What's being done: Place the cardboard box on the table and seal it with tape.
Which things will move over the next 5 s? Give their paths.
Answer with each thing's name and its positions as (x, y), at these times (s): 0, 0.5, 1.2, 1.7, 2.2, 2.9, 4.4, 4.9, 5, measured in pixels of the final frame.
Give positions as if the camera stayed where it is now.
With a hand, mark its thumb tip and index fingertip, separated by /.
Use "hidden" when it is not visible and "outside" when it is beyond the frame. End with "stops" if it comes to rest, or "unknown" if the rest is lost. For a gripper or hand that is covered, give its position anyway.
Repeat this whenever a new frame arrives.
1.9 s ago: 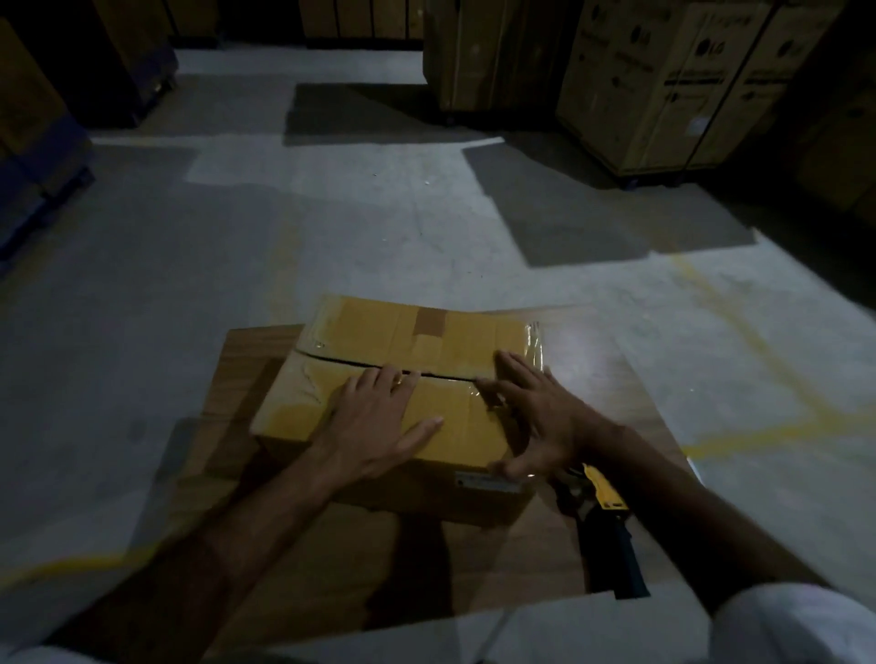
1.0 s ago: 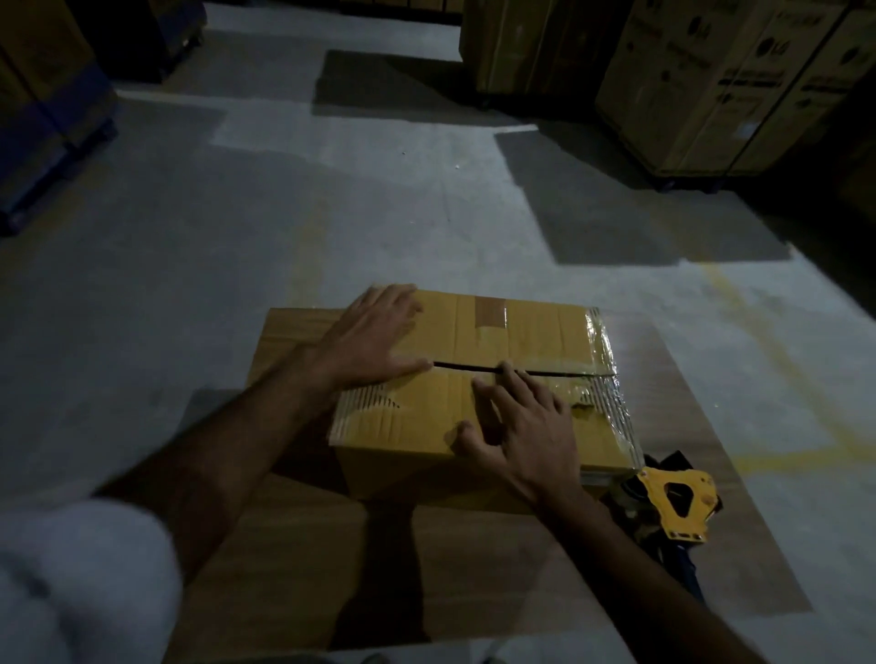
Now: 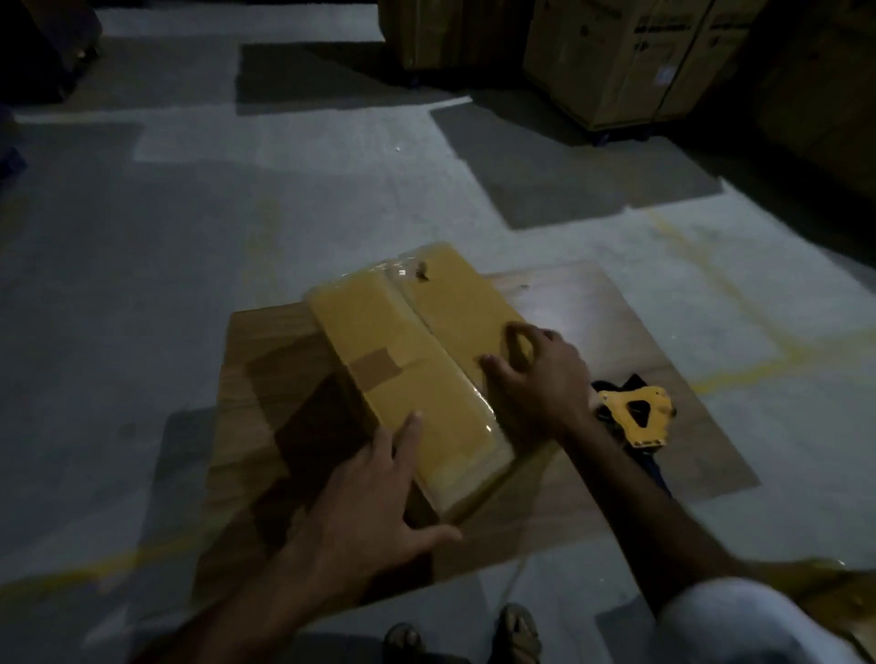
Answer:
brown cardboard box: (431, 363) (456, 374) (454, 380) (468, 380) (463, 371) (463, 371) (457, 375) (451, 362) (448, 361)
yellow and black tape dispenser: (637, 420) (637, 420) (652, 413) (648, 406) (667, 233) (614, 257) (631, 352) (626, 347) (621, 346)
left hand: (464, 527)/(418, 403) (569, 513)/(573, 426) (619, 382)/(594, 336) (615, 364)/(590, 336) (538, 284)/(528, 251) (552, 306)/(562, 293) (582, 301)/(557, 301) (567, 415)/(587, 320) (568, 430)/(586, 320)
right hand: (482, 354)/(511, 322) (554, 371)/(576, 341) (625, 434)/(656, 428) (633, 450)/(638, 461) (627, 288)/(642, 299) (588, 306)/(584, 325) (605, 414)/(587, 424) (601, 401)/(583, 411) (598, 404)/(588, 415)

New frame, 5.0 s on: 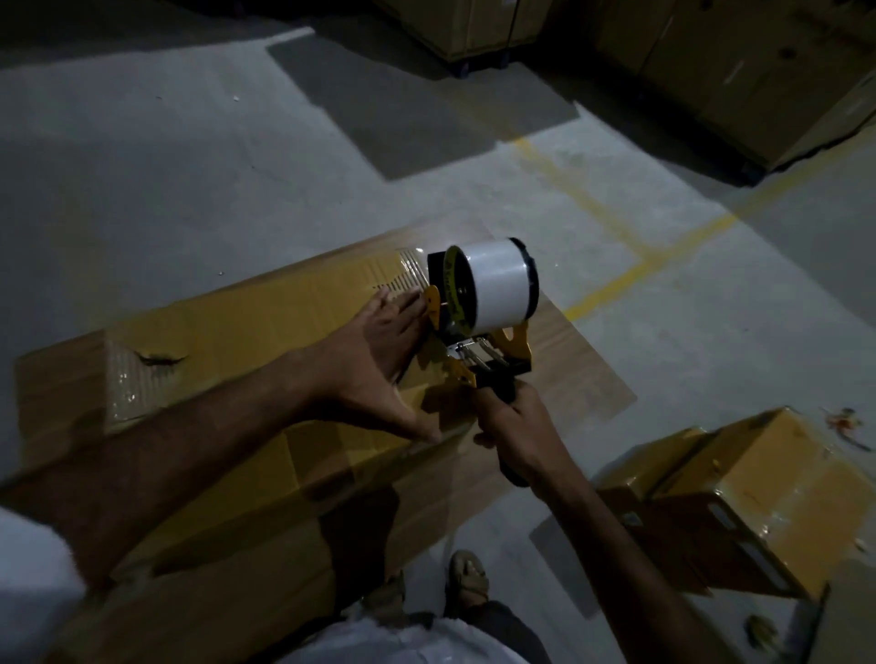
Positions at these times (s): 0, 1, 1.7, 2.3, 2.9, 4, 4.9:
brown cardboard box: (281, 390) (305, 401) (332, 418) (329, 396) (310, 394) (296, 374) (308, 369)
yellow and black tape dispenser: (480, 322) (543, 456) (536, 461) (545, 367) (533, 358) stops
left hand: (443, 425)/(444, 295) (455, 412)/(478, 359) (463, 414)/(470, 356) (444, 418)/(462, 356) (460, 404)/(437, 391) (447, 413)/(422, 385) (456, 414)/(420, 385)
right hand: (471, 386)/(462, 401) (532, 536)/(536, 556) (511, 540)/(535, 561) (535, 418)/(542, 415) (468, 388)/(470, 357) (441, 417)/(452, 373) (453, 403)/(445, 367)

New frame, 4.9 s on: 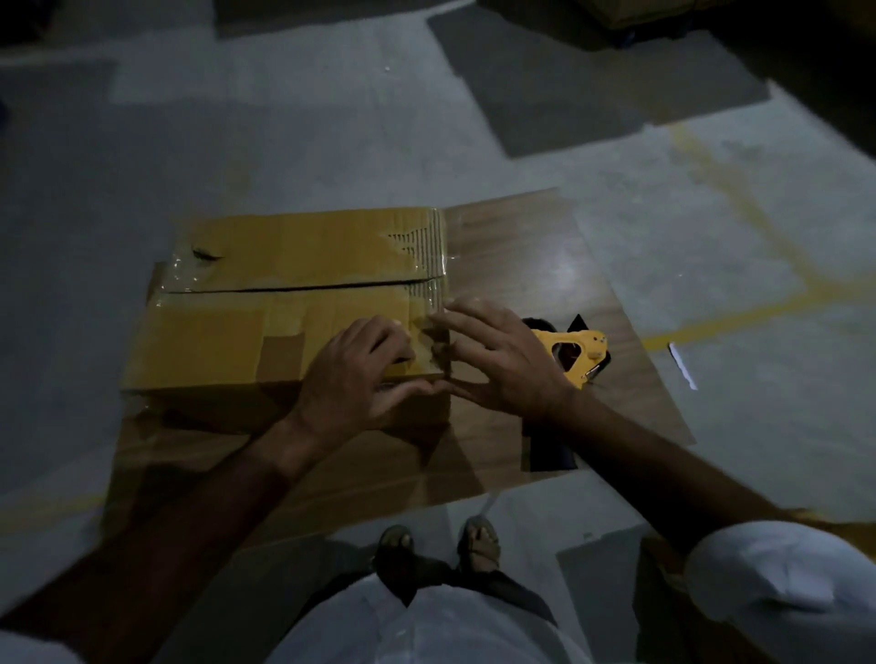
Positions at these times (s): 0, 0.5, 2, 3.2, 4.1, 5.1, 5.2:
brown cardboard box: (301, 308) (309, 311) (291, 277) (287, 273) (301, 267) stops
left hand: (431, 388)/(405, 350) (424, 402)/(423, 325) (268, 413)/(254, 352) (332, 378)/(312, 354) (377, 369)/(355, 343) (390, 357)/(377, 332) (385, 364)/(374, 333)
right hand: (436, 377)/(438, 340) (441, 382)/(439, 340) (344, 420)/(338, 336) (353, 371)/(367, 337) (397, 363)/(402, 321) (407, 349)/(413, 324) (411, 357)/(412, 327)

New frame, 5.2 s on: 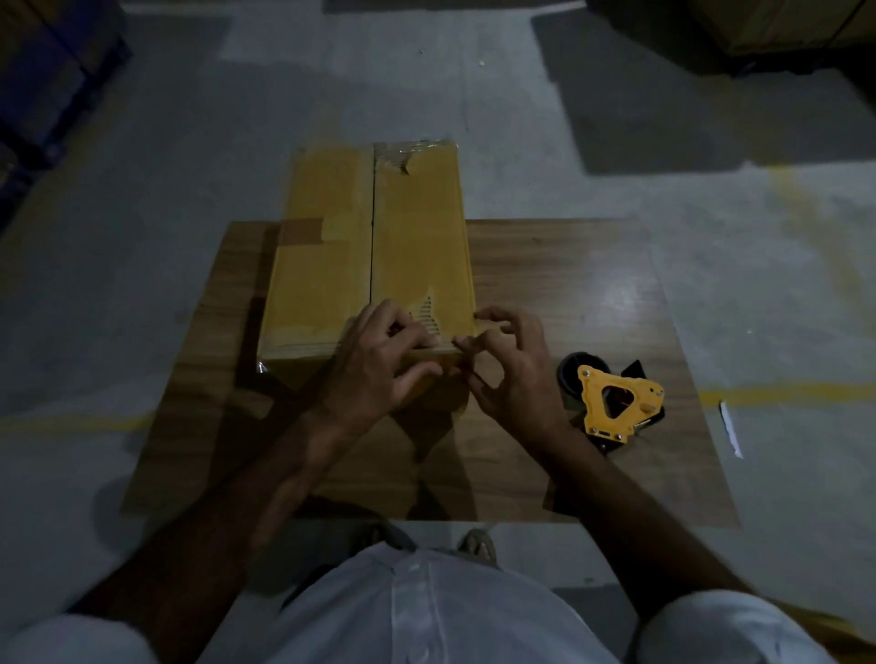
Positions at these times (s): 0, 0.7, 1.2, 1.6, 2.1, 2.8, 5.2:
brown cardboard box: (372, 260) (362, 264) (355, 260) (352, 255) (337, 257) (319, 259) (317, 258)
left hand: (433, 374)/(429, 341) (388, 356)/(381, 339) (331, 352)/(321, 336) (316, 359)/(308, 337) (271, 359)/(264, 317) (263, 356)/(255, 318) (255, 362)/(271, 324)
right hand: (460, 372)/(468, 342) (408, 356)/(427, 333) (362, 360)/(379, 332) (347, 360)/(361, 334) (270, 358)/(289, 327) (268, 353)/(278, 335) (292, 370)/(293, 336)

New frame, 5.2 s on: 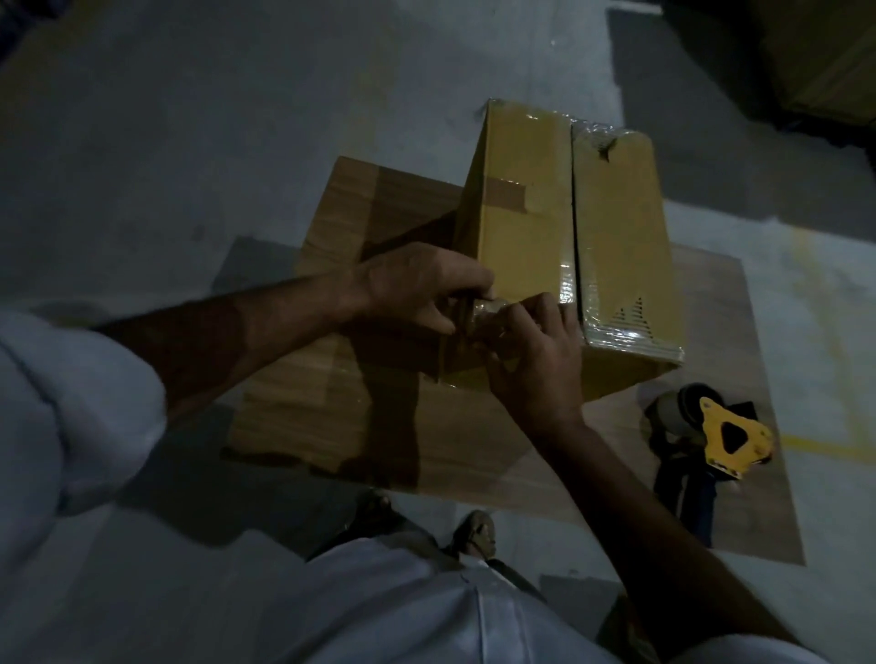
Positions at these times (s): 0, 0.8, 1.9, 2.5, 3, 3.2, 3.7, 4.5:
brown cardboard box: (568, 246) (594, 249) (584, 263) (581, 268) (582, 270) (579, 271) (575, 264) (575, 263)
left hand: (481, 342)/(485, 302) (537, 344)/(535, 311) (556, 378)/(571, 355) (533, 369)/(573, 350) (570, 391)/(564, 359) (547, 384)/(561, 349) (547, 381)/(555, 343) (492, 346)/(486, 243)
right hand: (483, 353)/(499, 319) (585, 357)/(614, 326) (602, 380)/(595, 353) (579, 396)/(591, 354) (571, 404)/(593, 353) (581, 391)/(592, 357) (569, 383)/(587, 359) (584, 384)/(619, 316)

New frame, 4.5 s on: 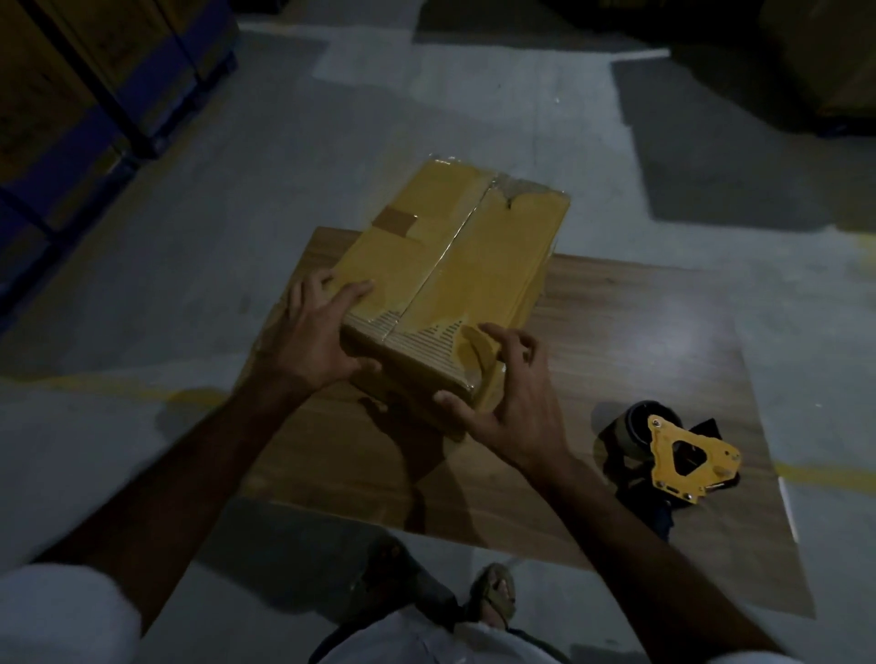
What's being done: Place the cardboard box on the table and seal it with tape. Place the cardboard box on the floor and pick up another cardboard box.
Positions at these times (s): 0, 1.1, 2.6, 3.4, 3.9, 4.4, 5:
brown cardboard box: (438, 288) (471, 309) (438, 336) outside hidden outside outside
left hand: (382, 368)/(368, 280) (568, 393)/(561, 337) (426, 296)/(444, 233) outside unknown
right hand: (444, 394)/(481, 331) (582, 314)/(567, 295) (487, 340)/(558, 342) unknown

